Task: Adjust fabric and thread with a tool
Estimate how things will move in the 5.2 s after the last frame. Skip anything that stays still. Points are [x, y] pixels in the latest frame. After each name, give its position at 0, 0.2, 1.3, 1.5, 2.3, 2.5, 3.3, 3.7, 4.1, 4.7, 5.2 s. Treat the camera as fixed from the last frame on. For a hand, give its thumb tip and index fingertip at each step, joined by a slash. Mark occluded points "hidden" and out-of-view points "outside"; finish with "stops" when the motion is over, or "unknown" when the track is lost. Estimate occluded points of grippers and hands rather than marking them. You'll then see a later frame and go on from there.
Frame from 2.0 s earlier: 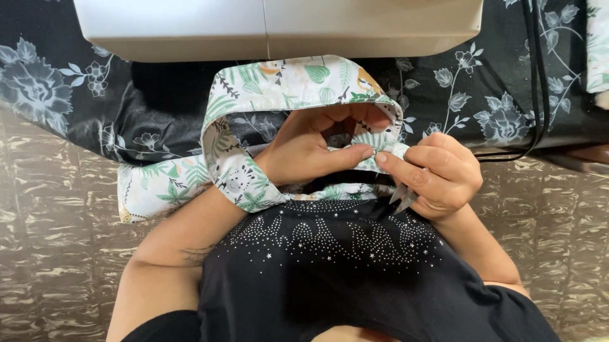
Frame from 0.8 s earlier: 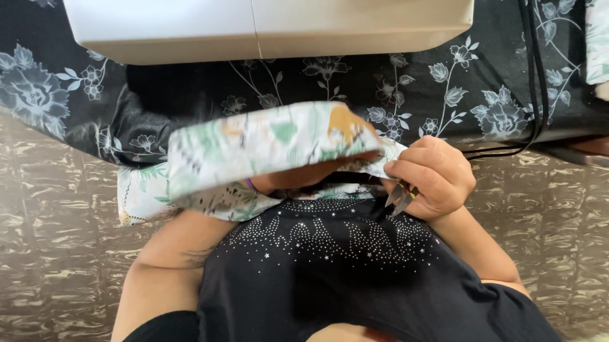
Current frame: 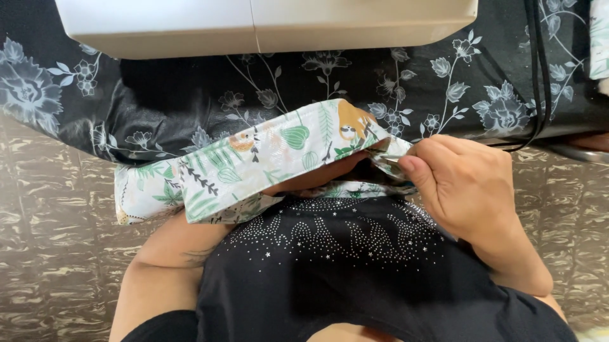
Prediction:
leaf-print fabric bag with strap: [271, 155] [274, 164] [295, 208] [296, 212] [301, 218] [301, 218] [296, 196] [301, 205] [304, 214] [306, 217] [311, 221]
left hand: [351, 145]/[368, 134] [359, 150]/[371, 128] [368, 171]/[374, 157] [366, 171]/[373, 158] [366, 169]/[373, 158] [367, 170]/[372, 158] [360, 163]/[375, 145] [368, 162]/[379, 142] [369, 166]/[378, 149] stops
right hand: [409, 154]/[431, 177] [405, 152]/[423, 170] [403, 157]/[426, 180] [403, 154]/[426, 179] [399, 155]/[422, 178] [400, 154]/[423, 179] [398, 155]/[424, 178] [399, 152]/[423, 176] [396, 153]/[423, 178] [399, 160]/[423, 182] [400, 159]/[422, 181]

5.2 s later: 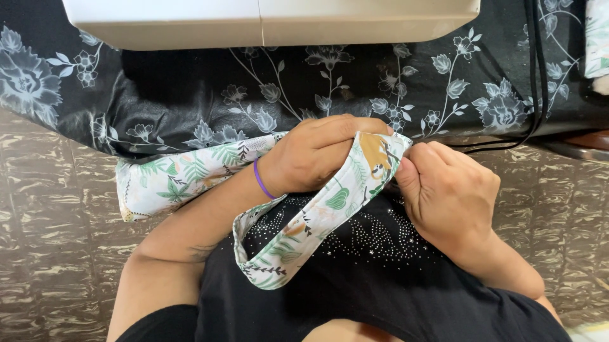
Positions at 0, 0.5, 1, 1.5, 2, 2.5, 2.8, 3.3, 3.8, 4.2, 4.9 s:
leaf-print fabric bag with strap: [312, 219] [317, 230] [318, 230] [308, 205] [300, 185] [307, 194] [317, 213] [322, 227] [323, 229] [325, 231] [319, 227]
left hand: [369, 161]/[378, 145] [372, 159]/[378, 145] [373, 158]/[379, 144] [370, 160]/[381, 136] [362, 155]/[374, 133] [366, 147]/[385, 125] [373, 163]/[384, 141] [371, 161]/[383, 148] [373, 162]/[382, 150] [373, 161]/[382, 151] [374, 170]/[383, 149]

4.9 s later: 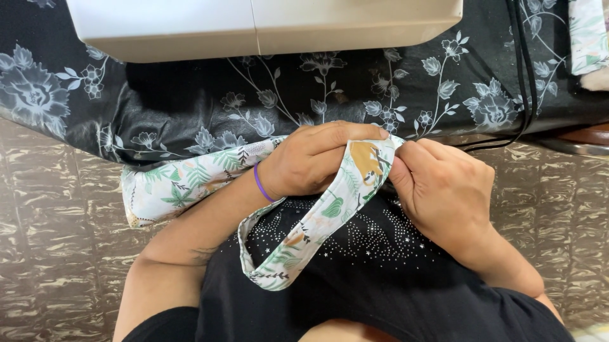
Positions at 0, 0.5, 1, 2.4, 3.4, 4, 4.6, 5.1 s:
leaf-print fabric bag with strap: [313, 226] [313, 226] [313, 226] [314, 233] [297, 201] [298, 201] [305, 216] [306, 213]
left hand: [364, 169]/[373, 149] [364, 168]/[372, 152] [363, 166]/[371, 152] [362, 168]/[371, 155] [352, 139]/[377, 130] [352, 139]/[377, 132] [362, 167]/[371, 149] [363, 165]/[374, 143]

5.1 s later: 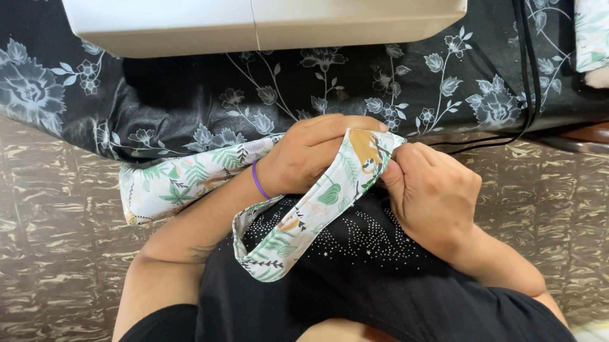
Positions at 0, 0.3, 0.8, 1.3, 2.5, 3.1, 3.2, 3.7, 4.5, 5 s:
leaf-print fabric bag with strap: [306, 211] [307, 209] [304, 207] [307, 208] [299, 190] [311, 208] [312, 208] [315, 206] [301, 189] [301, 195]
left hand: [365, 163]/[376, 141] [365, 164]/[374, 140] [363, 165]/[375, 143] [366, 166]/[376, 141] [358, 133]/[380, 120] [368, 161]/[377, 137] [368, 162]/[377, 138] [368, 158]/[377, 134] [355, 145]/[369, 139] [366, 158]/[377, 142]
right hand: [386, 158]/[403, 173] [388, 158]/[402, 172] [391, 158]/[410, 176] [387, 154]/[410, 173] [382, 155]/[407, 177] [394, 149]/[411, 171] [392, 148]/[411, 170] [389, 142]/[412, 165] [385, 153]/[407, 176] [381, 154]/[408, 172]

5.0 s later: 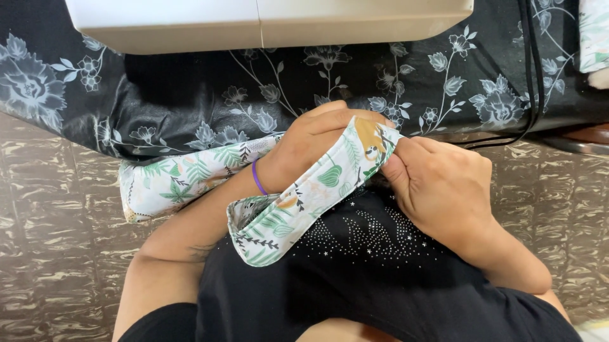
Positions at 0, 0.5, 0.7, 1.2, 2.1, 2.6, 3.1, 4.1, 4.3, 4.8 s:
leaf-print fabric bag with strap: [304, 194] [301, 190] [294, 176] [275, 168] [256, 94] [267, 98] [264, 97] [270, 99] stops
small metal thread snips: hidden hidden [370, 179] [404, 195] [369, 189] [373, 185] [389, 160] [377, 139] [377, 140] [372, 138]
left hand: [369, 157]/[380, 142] [363, 158]/[379, 132] [361, 152]/[373, 126] [359, 151]/[367, 131] [349, 120]/[361, 107] [350, 139]/[361, 91] stops
right hand: [383, 154]/[409, 172] [375, 167]/[404, 185] [378, 174]/[401, 189] [380, 159]/[386, 162] [365, 169]/[369, 152] [366, 149]/[369, 142] [378, 167]/[378, 141] [388, 134]/[424, 150] [387, 133]/[424, 149] [380, 132]/[419, 147]

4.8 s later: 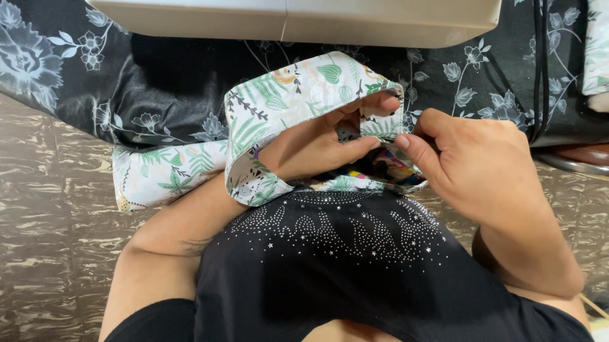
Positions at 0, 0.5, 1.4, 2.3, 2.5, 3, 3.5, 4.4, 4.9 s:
leaf-print fabric bag with strap: [297, 93] [297, 95] [298, 100] [280, 77] [279, 75] [279, 71] [295, 95] [292, 108] [300, 112]
small metal thread snips: [392, 141] [395, 143] [390, 142] [389, 183] [384, 187] [384, 190] [384, 185] hidden hidden
left hand: [373, 142]/[390, 96] [374, 143]/[392, 97] [374, 144]/[392, 99] [379, 124]/[377, 115] [380, 123]/[376, 117] [383, 120]/[389, 111] [378, 138]/[390, 94] [371, 136]/[385, 95] [372, 138]/[388, 99]
right hand: [402, 136]/[438, 153] [406, 137]/[443, 155] [400, 138]/[433, 154] [398, 144]/[387, 139] [394, 148]/[384, 140] [394, 177]/[384, 147] [398, 157]/[384, 140] [409, 122]/[443, 153] [399, 122]/[438, 145]

